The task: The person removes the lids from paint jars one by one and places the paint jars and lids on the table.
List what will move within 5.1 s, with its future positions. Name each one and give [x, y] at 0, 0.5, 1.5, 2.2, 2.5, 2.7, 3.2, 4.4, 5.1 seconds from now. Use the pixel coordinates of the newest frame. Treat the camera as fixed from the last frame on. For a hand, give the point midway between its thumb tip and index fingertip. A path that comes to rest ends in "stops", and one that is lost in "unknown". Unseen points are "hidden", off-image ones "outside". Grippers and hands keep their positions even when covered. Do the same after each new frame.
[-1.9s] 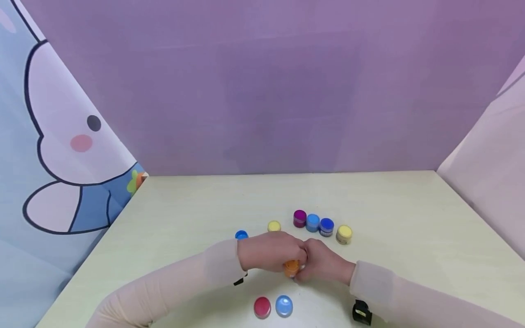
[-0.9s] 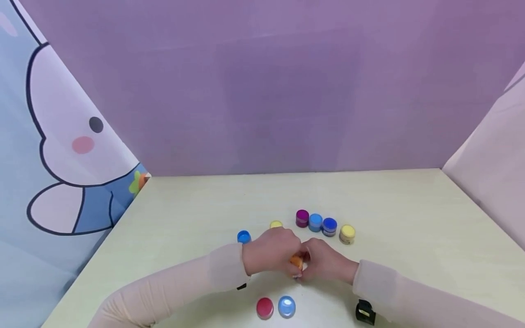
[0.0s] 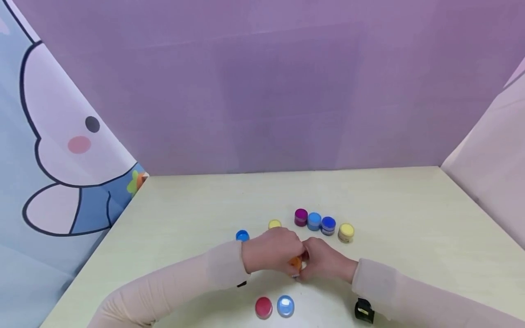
orange jar lid: [295, 262] [295, 261] [295, 262] [284, 248] [278, 253] [270, 261] [243, 297] [234, 310] [234, 310]
left hand: [297, 268] [297, 270] [297, 267] [284, 251] [275, 258] [268, 266] [240, 300] [285, 274] [300, 272]
right hand: [293, 271] [293, 271] [293, 271] [291, 271] [291, 272] [291, 271] [293, 272] [292, 271] [303, 263]

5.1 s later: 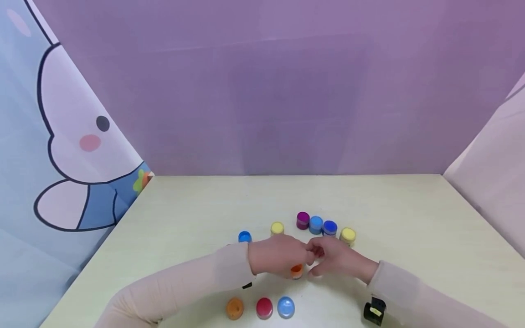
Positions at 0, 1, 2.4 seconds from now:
orange paint jar: [297, 271] [266, 239] hidden
left hand: [301, 274] [266, 242] [279, 234]

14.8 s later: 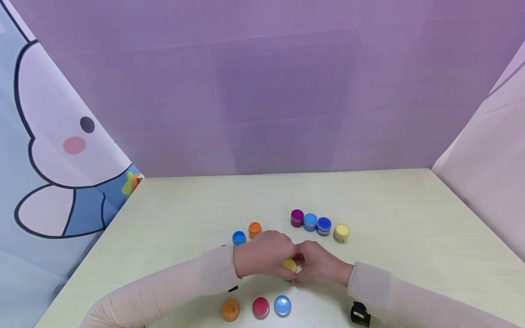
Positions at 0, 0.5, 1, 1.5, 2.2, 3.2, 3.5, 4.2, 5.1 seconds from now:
yellow jar lid: [290, 265] [289, 265] [288, 268] [288, 266] [288, 267] [288, 265] [288, 266] [289, 266] [271, 266]
left hand: [294, 270] [292, 272] [293, 273] [291, 272] [289, 274] [290, 272] [291, 272] [291, 271] [272, 271]

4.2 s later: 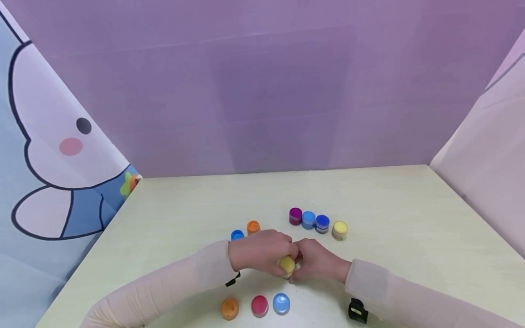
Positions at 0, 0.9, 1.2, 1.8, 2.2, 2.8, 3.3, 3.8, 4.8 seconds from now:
yellow jar lid: [287, 264] [269, 264] [248, 277] [215, 298] [214, 301] [211, 305] stops
yellow paint jar: [287, 273] [287, 268] [287, 268] [286, 268] [287, 268] [287, 268] [287, 270] [289, 271] [273, 220]
left hand: [290, 269] [270, 269] [247, 283] [211, 301] [211, 305] [220, 293] [283, 273] [291, 274] [272, 223]
right hand: [286, 272] [286, 273] [285, 273] [286, 273] [285, 272] [286, 273] [284, 272] [286, 268] [294, 263]

